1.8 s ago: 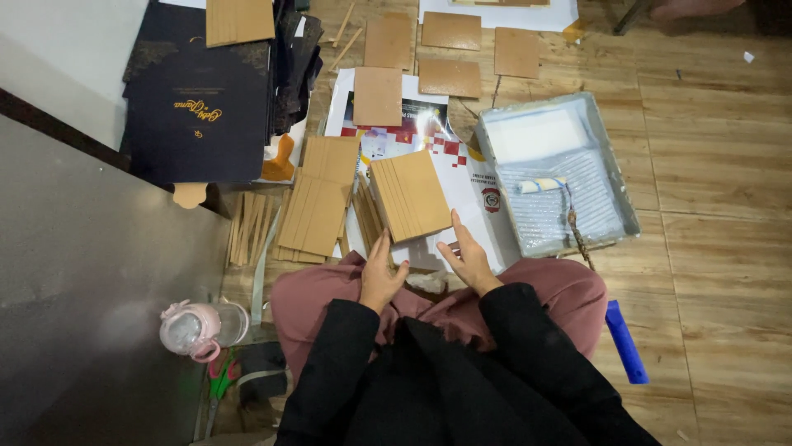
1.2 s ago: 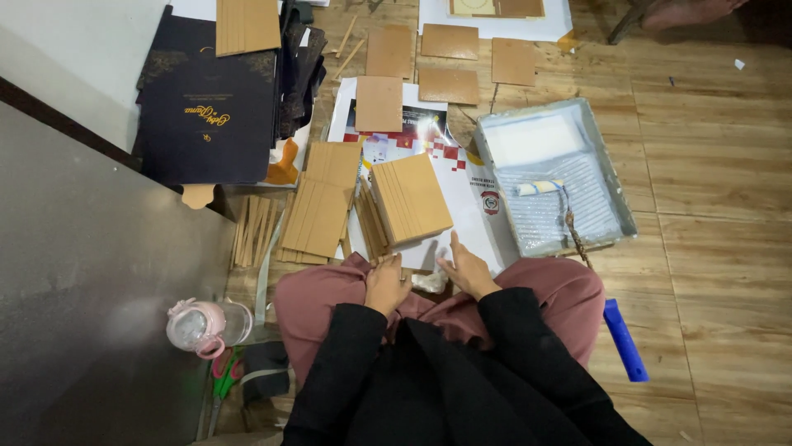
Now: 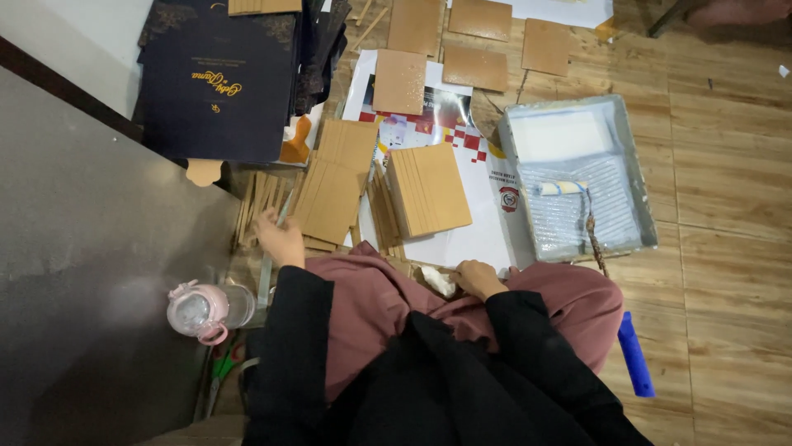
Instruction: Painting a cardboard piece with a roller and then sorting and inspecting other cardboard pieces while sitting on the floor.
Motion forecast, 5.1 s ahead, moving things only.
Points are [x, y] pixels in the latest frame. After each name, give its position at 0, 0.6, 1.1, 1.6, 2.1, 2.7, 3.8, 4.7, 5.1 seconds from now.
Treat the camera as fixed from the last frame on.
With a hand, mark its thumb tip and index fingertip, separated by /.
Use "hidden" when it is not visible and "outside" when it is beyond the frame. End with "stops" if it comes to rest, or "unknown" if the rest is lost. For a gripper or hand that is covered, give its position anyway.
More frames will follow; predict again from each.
tan cardboard panel with strips: [327, 201] [327, 201] [327, 201] [323, 197] [328, 191] [352, 145] [237, 113] [183, 68] [184, 74]
left hand: [288, 220]/[271, 210] [341, 228]/[346, 245] [334, 230]/[343, 235] [354, 236]/[345, 234] [334, 227]/[331, 215] [355, 189]/[347, 186] [253, 168]/[248, 164] [198, 119]/[194, 112] [190, 135]/[190, 132]

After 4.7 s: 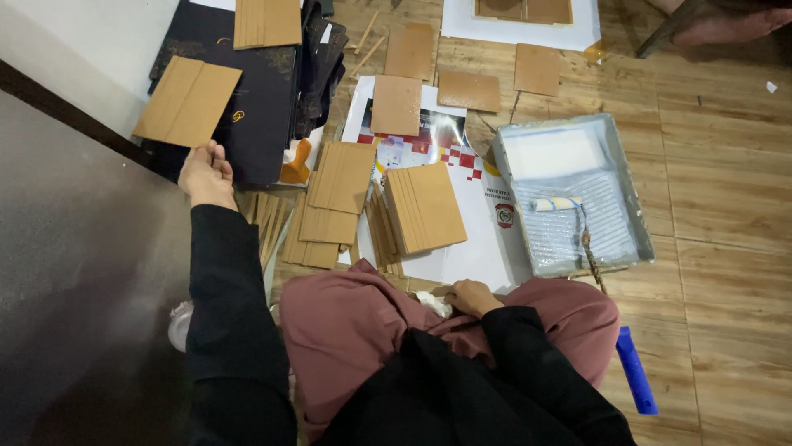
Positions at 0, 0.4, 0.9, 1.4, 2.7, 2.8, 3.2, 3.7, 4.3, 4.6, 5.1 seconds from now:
tan cardboard panel with strips: [342, 177] [342, 177] [342, 177] [342, 177] [342, 177] [342, 177] [341, 177] [340, 176] [341, 200] [332, 208] [303, 168]
left hand: [202, 151]/[197, 144] [194, 166]/[194, 163] [351, 211]/[348, 214] [334, 211]/[337, 220] [335, 210]/[338, 212] [337, 211]/[338, 213] [344, 210]/[342, 211] [343, 207]/[340, 208] [339, 234]/[332, 235] [328, 252]/[324, 251] [300, 219]/[297, 221]

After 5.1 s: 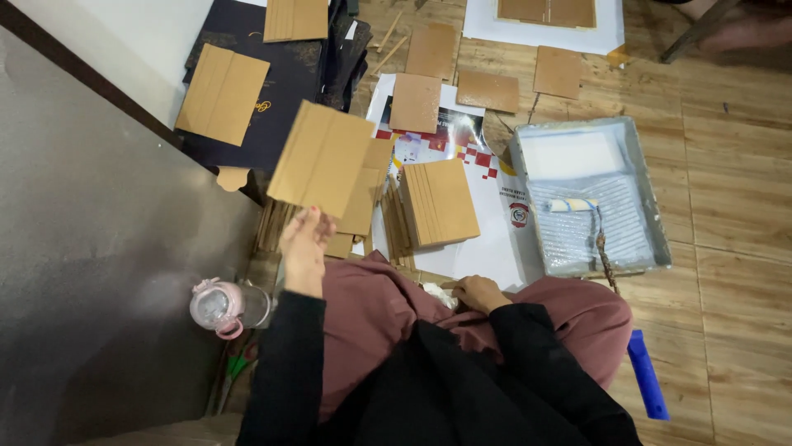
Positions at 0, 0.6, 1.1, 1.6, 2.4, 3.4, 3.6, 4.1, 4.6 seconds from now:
tan cardboard panel with strips: [321, 159] [290, 116] [283, 107] stops
left hand: [315, 208]/[313, 210] [288, 158]/[287, 155] [280, 151]/[279, 148] [284, 149]/[276, 152] [256, 155]/[240, 158] [251, 154]/[244, 153] [269, 150]/[255, 147] [289, 152]/[281, 152] [391, 247]/[389, 248]

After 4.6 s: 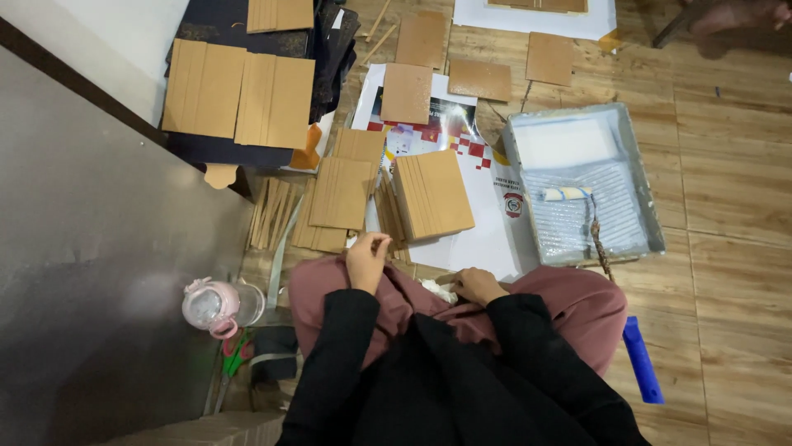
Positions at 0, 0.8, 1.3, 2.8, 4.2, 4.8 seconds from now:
left hand: [388, 239]/[386, 241] [395, 251]/[397, 251] [397, 257]/[394, 256] [371, 232]/[368, 232] [357, 227]/[361, 224] [357, 228]/[359, 222]

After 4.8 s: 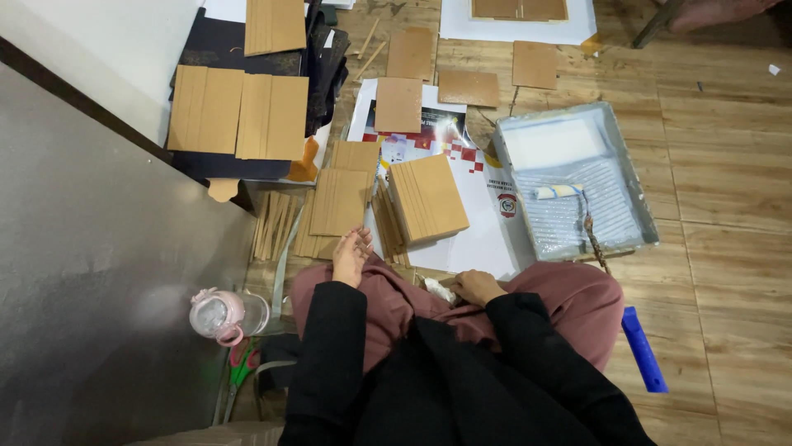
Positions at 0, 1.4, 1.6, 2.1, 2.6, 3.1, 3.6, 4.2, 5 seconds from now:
tan cardboard panel with strips: [428, 196] [428, 196] [423, 193] [425, 191] [424, 192] [425, 191] [425, 207] [419, 212] [424, 209]
left hand: [354, 232]/[356, 227] [402, 233]/[396, 215] [402, 230]/[398, 213] [406, 227]/[400, 211] [409, 226]/[400, 212] [410, 227]/[399, 214] [396, 246]/[393, 230] [395, 255]/[392, 241] [400, 250]/[393, 229]
right hand: [453, 289]/[460, 287] [473, 227]/[470, 210] [465, 221]/[462, 208] [462, 219]/[462, 206] [461, 218]/[463, 209] [460, 218]/[462, 207] [456, 239]/[459, 228] [460, 247]/[459, 229] [463, 235]/[463, 230]

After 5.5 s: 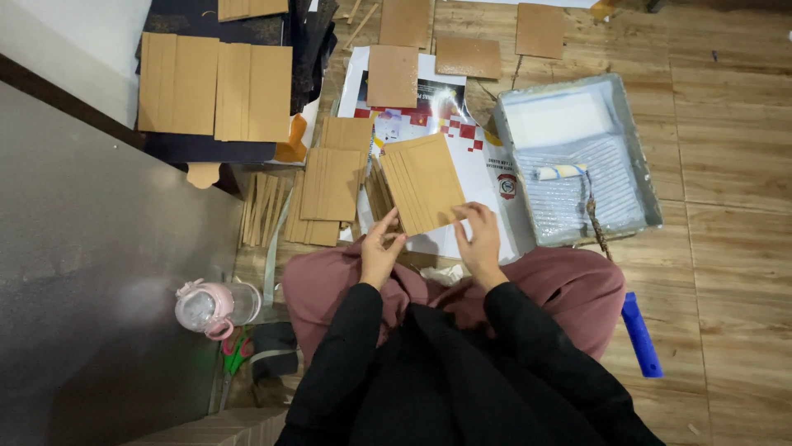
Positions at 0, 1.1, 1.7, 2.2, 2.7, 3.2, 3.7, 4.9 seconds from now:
left hand: [403, 237]/[393, 209] [410, 238]/[396, 208] [385, 199]/[379, 176] [386, 193]/[386, 171] [386, 194]/[384, 173] [388, 195]/[384, 173] [416, 236]/[392, 196] [375, 169]/[383, 154]
right hand: [455, 224]/[453, 210] [439, 230]/[431, 221] [438, 214]/[433, 199] [427, 199]/[420, 183] [427, 200]/[420, 183] [429, 201]/[423, 181] [433, 233]/[434, 201] [429, 244]/[436, 199]

